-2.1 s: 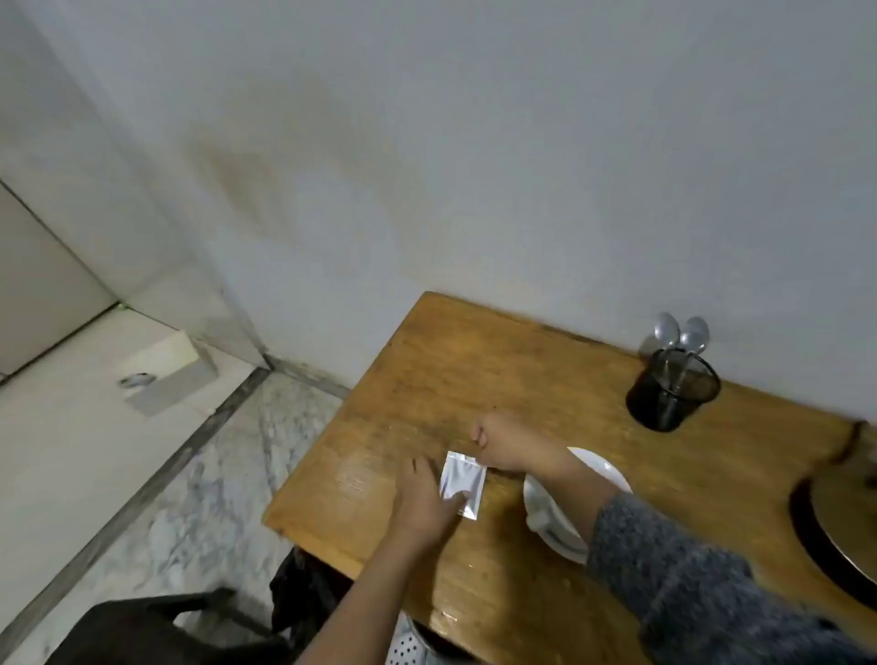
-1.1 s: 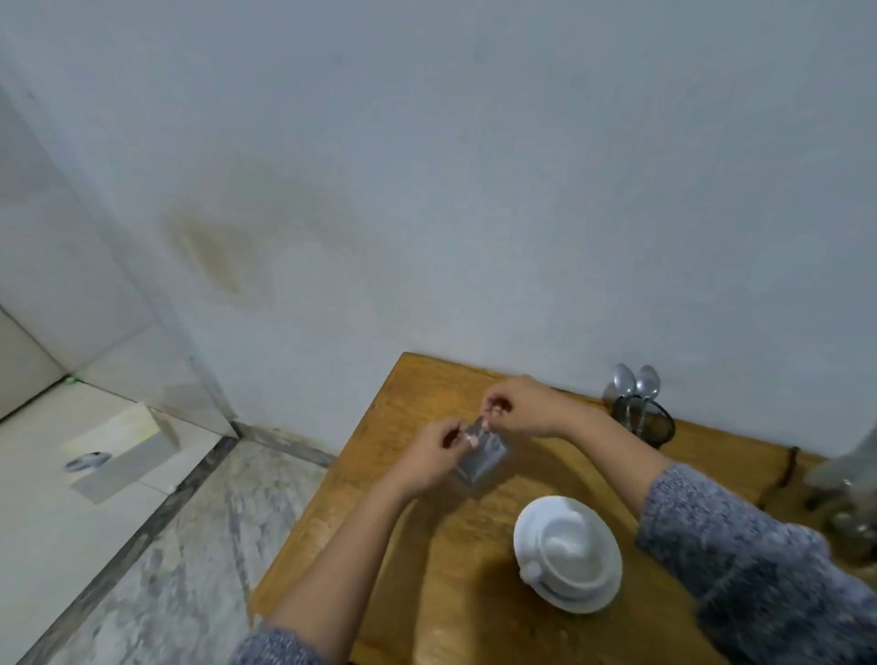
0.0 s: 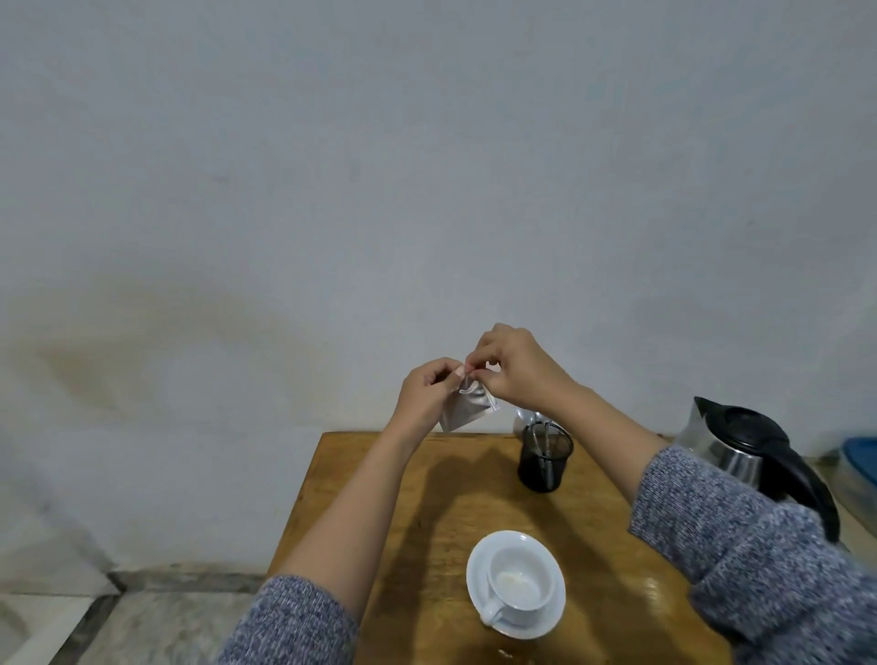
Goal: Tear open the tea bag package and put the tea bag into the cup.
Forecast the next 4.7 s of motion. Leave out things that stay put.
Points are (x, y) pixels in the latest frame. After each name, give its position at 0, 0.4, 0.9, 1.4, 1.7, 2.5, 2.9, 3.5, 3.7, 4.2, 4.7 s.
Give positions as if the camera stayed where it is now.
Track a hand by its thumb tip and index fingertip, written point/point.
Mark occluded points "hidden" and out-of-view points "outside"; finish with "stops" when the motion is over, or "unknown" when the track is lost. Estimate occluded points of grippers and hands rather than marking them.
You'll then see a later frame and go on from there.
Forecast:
silver foil tea sachet: (467, 404) (401, 401) (381, 404) (334, 387) (303, 440) (330, 463) (444, 426) (555, 433) (549, 480) (536, 556) (521, 553)
narrow foil strip: hidden hidden hidden (404, 484) (374, 585) (361, 631) stops
left hand: (464, 370)/(473, 380) (392, 375)/(404, 381) (367, 377)/(383, 382) (311, 367)/(318, 364) (279, 421)/(286, 419) (311, 441)/(319, 441) (423, 405)/(428, 404) (533, 432)/(534, 430) (540, 479)/(529, 455) (524, 538)/(527, 532) (504, 549)/(503, 546)
right hand: (475, 371)/(462, 373) (423, 412)/(419, 419) (401, 414)/(399, 420) (409, 462)/(395, 452) (390, 562)/(374, 569) (365, 567)/(357, 548) (444, 452)/(449, 448) (561, 442)/(569, 437) (562, 486)/(559, 473) (540, 540)/(530, 521) (532, 543)/(527, 546)

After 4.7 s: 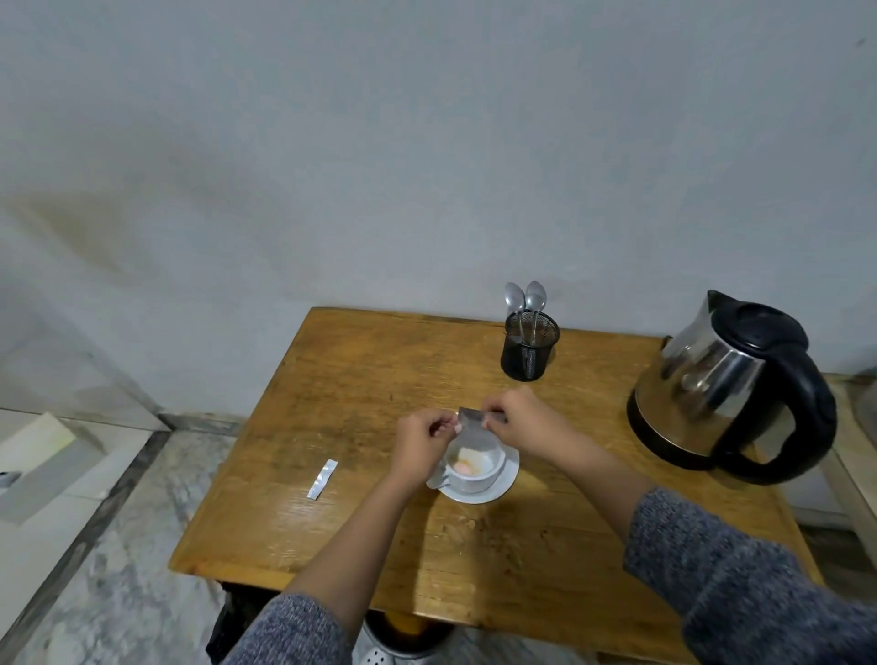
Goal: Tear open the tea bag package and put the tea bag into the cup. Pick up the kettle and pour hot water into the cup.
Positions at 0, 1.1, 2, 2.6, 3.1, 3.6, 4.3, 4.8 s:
silver foil tea sachet: (473, 431) (467, 431) (460, 414) (470, 423) (411, 393) (336, 476) (345, 477) (348, 471)
left hand: (456, 425)/(458, 423) (453, 423)/(451, 428) (442, 411)/(449, 413) (453, 426)/(462, 429) (399, 410)/(393, 408) (320, 486)/(324, 486) (339, 503)/(331, 475) (352, 502)/(330, 501)
right hand: (484, 422)/(481, 425) (474, 426)/(468, 415) (474, 418)/(487, 422) (477, 426)/(493, 422) (424, 392)/(432, 375) (355, 468)/(352, 459) (391, 407)/(389, 395) (842, 366)/outside

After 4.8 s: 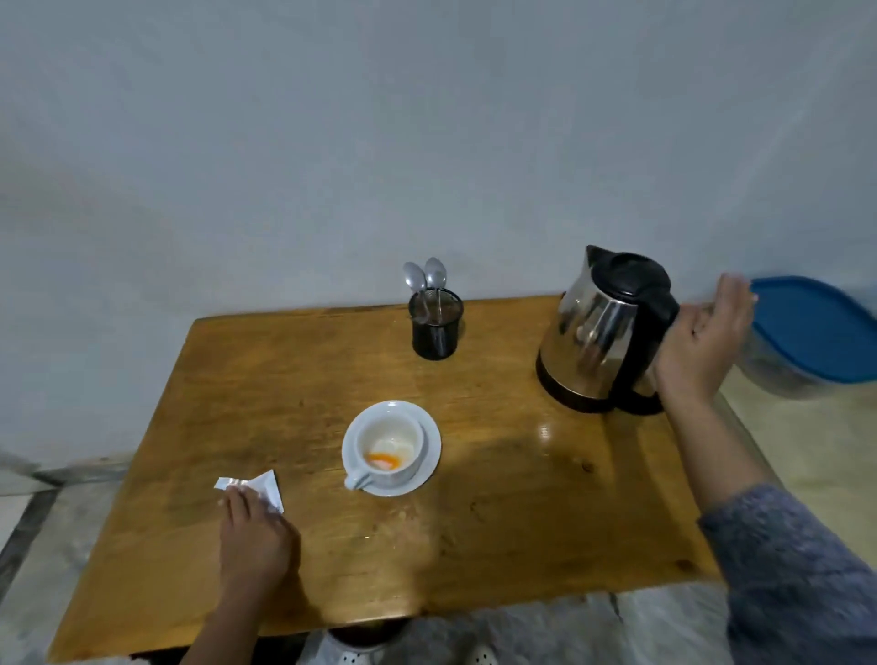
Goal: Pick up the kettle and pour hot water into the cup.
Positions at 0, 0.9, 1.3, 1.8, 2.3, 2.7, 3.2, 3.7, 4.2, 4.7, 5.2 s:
steel electric kettle with black handle: (603, 333) (604, 334) (605, 333) (608, 313) (515, 330) (475, 410) (478, 410) (478, 404) (488, 407) stops
left hand: (273, 525)/(250, 529) (364, 474)/(371, 458) (355, 460)/(364, 450) (349, 449)/(362, 446) (352, 446)/(363, 442) (351, 447)/(361, 444) (350, 447)/(360, 440) (349, 447)/(361, 444) (350, 443)/(362, 439) stops
right hand: (696, 301)/(725, 275) (704, 347)/(681, 351) (703, 350)/(680, 353) (709, 326)/(687, 332) (621, 278)/(593, 315) (495, 317)/(509, 358) (449, 320)/(473, 352) (445, 318)/(471, 347) (458, 320)/(484, 352) (462, 324)/(487, 356) (465, 324)/(488, 354)

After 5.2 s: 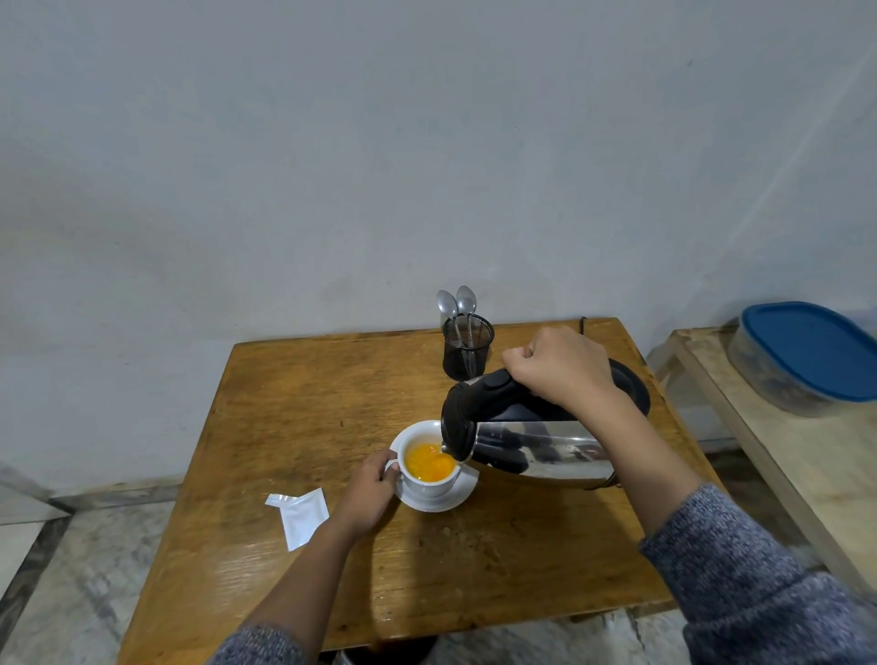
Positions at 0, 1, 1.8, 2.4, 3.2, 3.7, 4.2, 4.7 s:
steel electric kettle with black handle: (529, 431) (533, 431) (536, 438) (560, 438) (643, 351) (631, 347) (632, 346) (641, 351)
right hand: (516, 348)/(540, 375) (518, 348)/(542, 375) (529, 357)/(554, 383) (625, 352)/(626, 395) (745, 359)/(725, 364) (738, 356)/(722, 366) (731, 354)/(710, 359) (744, 372)/(728, 374)

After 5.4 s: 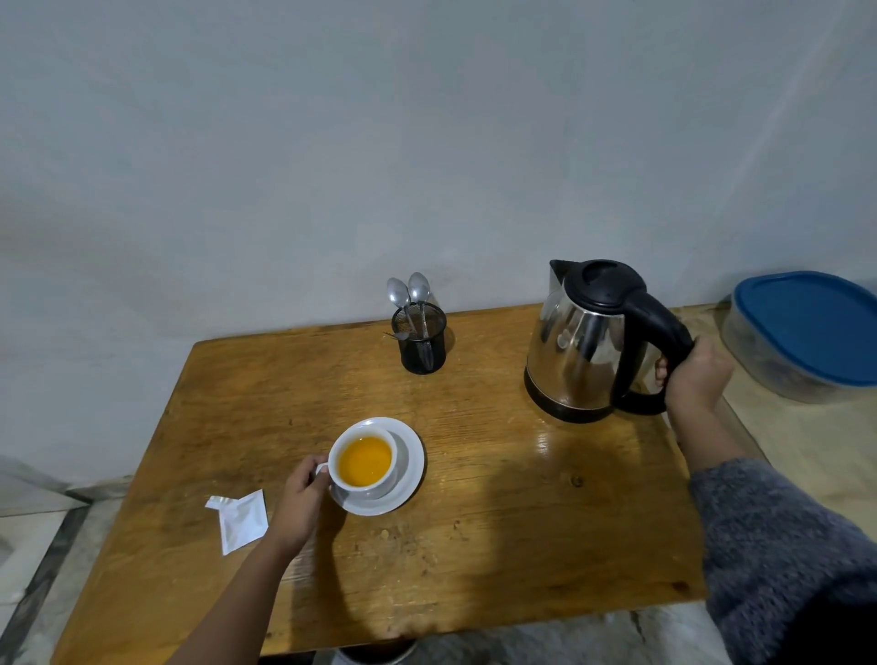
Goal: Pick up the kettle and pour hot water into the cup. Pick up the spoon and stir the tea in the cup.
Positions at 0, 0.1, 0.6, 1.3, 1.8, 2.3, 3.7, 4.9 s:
metal spoon: (422, 311) (422, 311) (422, 311) (422, 311) (418, 307) (414, 249) (359, 433) (359, 432)
right hand: (696, 345)/(677, 353) (697, 345)/(680, 354) (667, 304)/(665, 303) (430, 320)/(428, 327) (419, 324)/(422, 336) (420, 266)/(417, 275) (356, 428)/(358, 432) (351, 425)/(365, 431)

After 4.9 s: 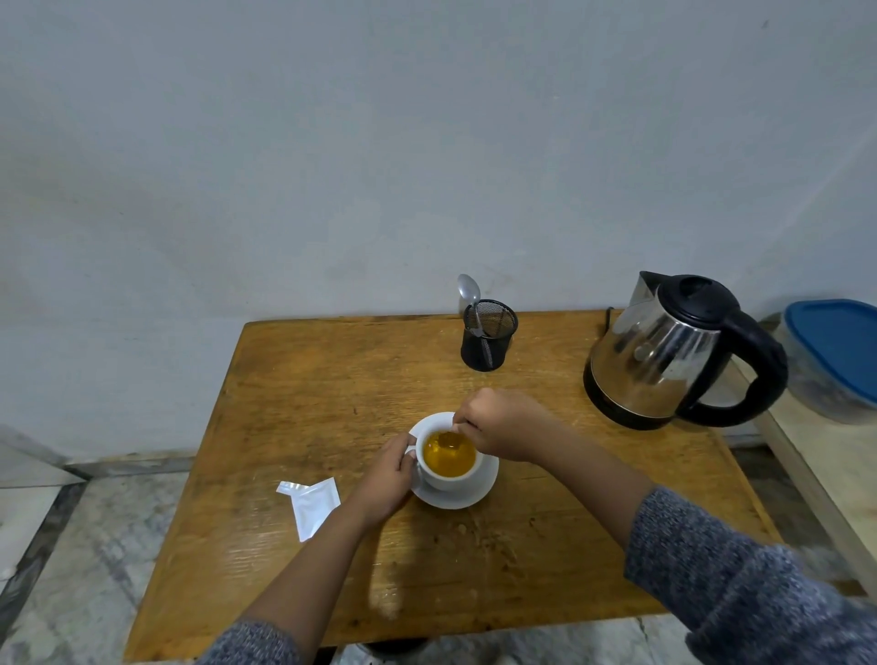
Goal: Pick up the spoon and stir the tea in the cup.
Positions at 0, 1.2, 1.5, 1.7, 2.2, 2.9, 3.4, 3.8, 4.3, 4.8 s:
metal spoon: (458, 428) (453, 432) (465, 427) (466, 442) (452, 426) (459, 429) (468, 431) (470, 431) (508, 405) (530, 445)
right hand: (453, 420)/(458, 426) (449, 420)/(448, 424) (461, 417)/(459, 418) (458, 428)/(459, 432) (446, 411)/(447, 413) (456, 415)/(456, 418) (470, 421)/(465, 421) (471, 420)/(466, 421) (537, 394)/(529, 394) (558, 461)/(550, 464)

